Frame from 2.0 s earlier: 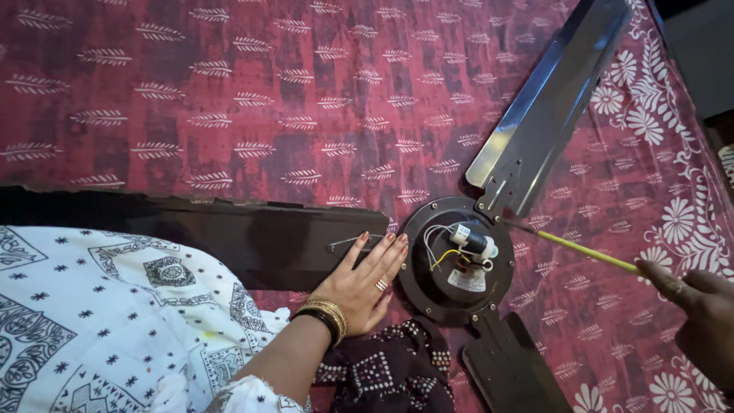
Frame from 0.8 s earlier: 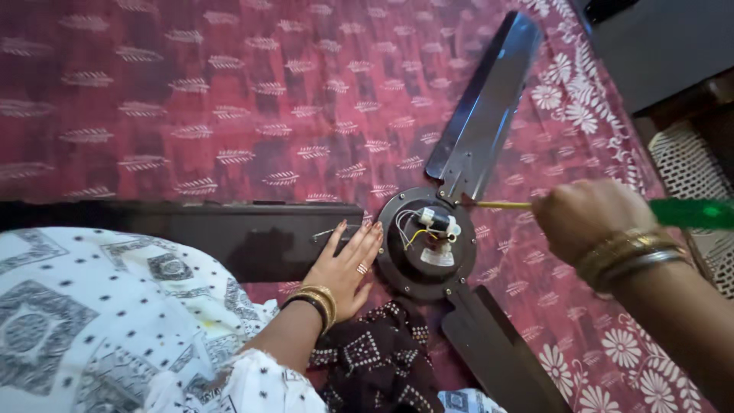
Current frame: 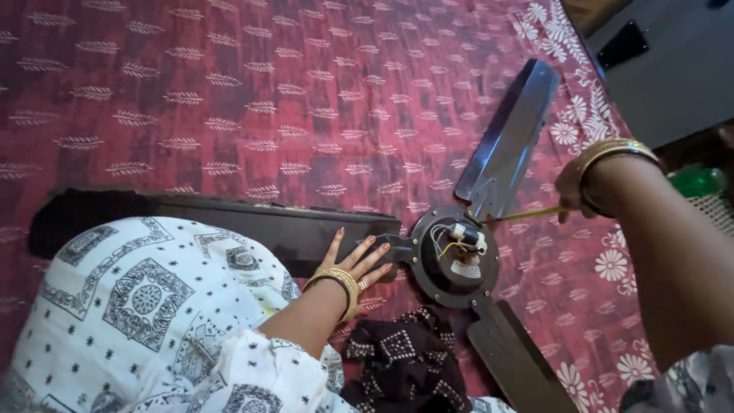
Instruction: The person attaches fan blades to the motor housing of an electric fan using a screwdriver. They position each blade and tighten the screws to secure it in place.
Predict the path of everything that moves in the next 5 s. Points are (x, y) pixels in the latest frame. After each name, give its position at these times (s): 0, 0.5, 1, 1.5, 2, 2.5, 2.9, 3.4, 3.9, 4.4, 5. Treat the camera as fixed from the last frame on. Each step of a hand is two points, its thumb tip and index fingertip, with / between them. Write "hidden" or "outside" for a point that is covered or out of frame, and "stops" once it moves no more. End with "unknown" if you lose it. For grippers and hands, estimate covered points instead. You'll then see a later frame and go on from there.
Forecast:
long screwdriver with yellow shaft and green handle: (546, 212) (545, 250) (565, 259) (560, 238) (562, 241) (562, 240) (552, 228) (541, 223) (556, 252) (558, 247) (562, 241)
right hand: (573, 197)/(581, 192) (571, 260)/(557, 262) (616, 280)/(581, 258) (597, 247)/(576, 239) (605, 250)/(579, 239) (606, 253)/(577, 237) (578, 238)/(585, 242) (569, 220)/(578, 222) (575, 265)/(566, 265) (591, 273)/(571, 253) (595, 265)/(576, 248)

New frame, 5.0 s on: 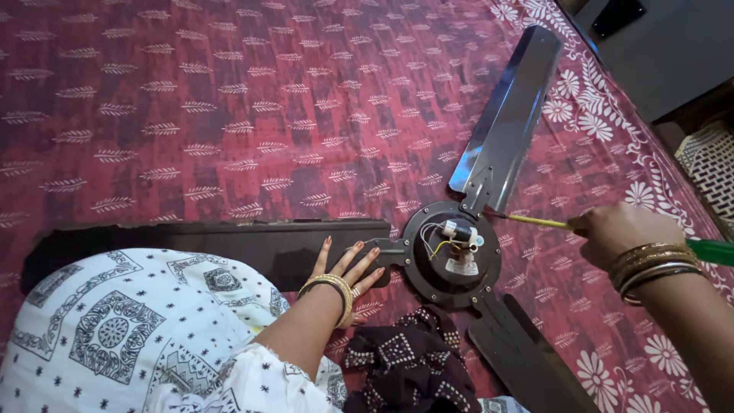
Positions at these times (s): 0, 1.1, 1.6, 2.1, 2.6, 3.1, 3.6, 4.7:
long screwdriver with yellow shaft and green handle: (555, 224) (520, 206) (523, 198) (537, 227) (525, 213) (529, 205) (526, 205) (525, 215)
right hand: (592, 244)/(570, 229) (561, 208)/(545, 199) (542, 197)/(545, 193) (553, 229)/(582, 241) (566, 211)/(541, 207) (571, 207)/(559, 207) (568, 207)/(553, 204) (536, 226)/(545, 230)

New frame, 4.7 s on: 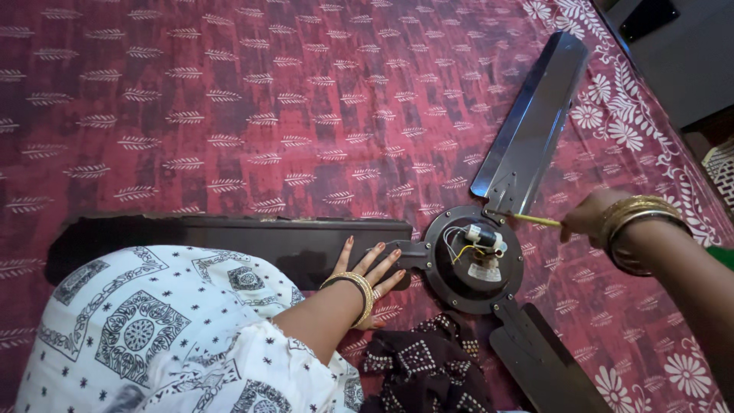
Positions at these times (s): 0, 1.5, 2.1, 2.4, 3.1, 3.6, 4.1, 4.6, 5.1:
long screwdriver with yellow shaft and green handle: (550, 223) (487, 273) (475, 247) (466, 235) (489, 270) (488, 305) (507, 286) (508, 278) (508, 264)
right hand: (563, 235)/(571, 239) (529, 304)/(499, 277) (504, 258)/(504, 257) (491, 227)/(501, 228) (511, 284)/(506, 280) (507, 322)/(504, 306) (523, 291)/(527, 300) (524, 281)/(526, 288) (528, 260)/(523, 269)

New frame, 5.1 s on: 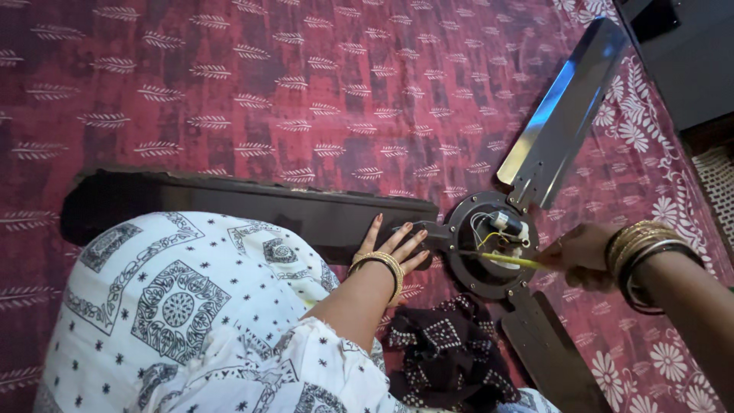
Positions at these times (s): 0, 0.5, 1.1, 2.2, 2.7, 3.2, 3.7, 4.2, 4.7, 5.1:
long screwdriver with yellow shaft and green handle: (528, 263) (522, 257) (506, 253) (575, 350) (572, 342) (575, 339) (574, 334) (571, 325) stops
right hand: (550, 261)/(543, 269) (534, 255)/(531, 255) (522, 263)/(529, 261) (596, 382)/(599, 363) (606, 381)/(598, 363) (603, 372)/(590, 347) (599, 366)/(591, 339) (589, 355)/(587, 334) (598, 349)/(595, 335) (598, 345)/(591, 333)

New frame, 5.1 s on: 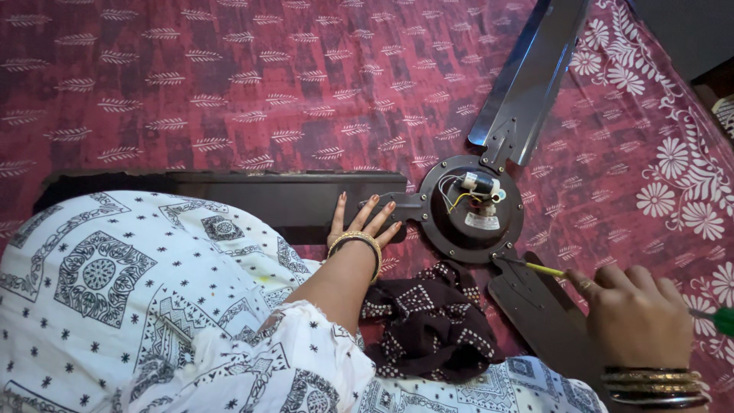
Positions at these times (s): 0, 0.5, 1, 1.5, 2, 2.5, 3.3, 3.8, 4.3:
long screwdriver with yellow shaft and green handle: (556, 273) (544, 269) (548, 266) (552, 269) (583, 268) (576, 263) (577, 260) (570, 257) (564, 250)
right hand: (584, 287)/(577, 278) (568, 281)/(565, 272) (575, 274)/(569, 261) (580, 274)/(570, 266) (629, 293)/(609, 277) (607, 282)/(590, 262) (609, 274)/(602, 264) (603, 276)/(585, 261) (586, 263)/(582, 254)

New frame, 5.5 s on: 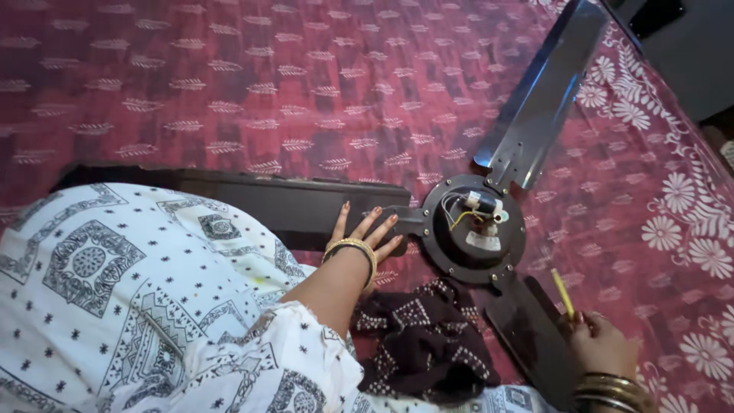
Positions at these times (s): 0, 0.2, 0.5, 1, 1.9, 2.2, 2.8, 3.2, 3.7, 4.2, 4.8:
long screwdriver with yellow shaft and green handle: (567, 303) (571, 268) (581, 265) (585, 296) (582, 309) (582, 302) (581, 305) (581, 304) (576, 303) (564, 284) (562, 282)
left hand: (371, 277)/(396, 241) (378, 282)/(397, 241) (374, 294)/(398, 241) (376, 282)/(399, 239) (382, 290)/(402, 244) stops
right hand: (577, 317)/(578, 317) (583, 287)/(588, 281) (604, 288)/(594, 278) (618, 329)/(610, 312) (627, 337)/(610, 322) (626, 334)/(605, 323) (624, 327)/(601, 317) (618, 338)/(604, 323) (613, 322)/(600, 317) (593, 287)/(584, 290) (592, 299)/(575, 282)

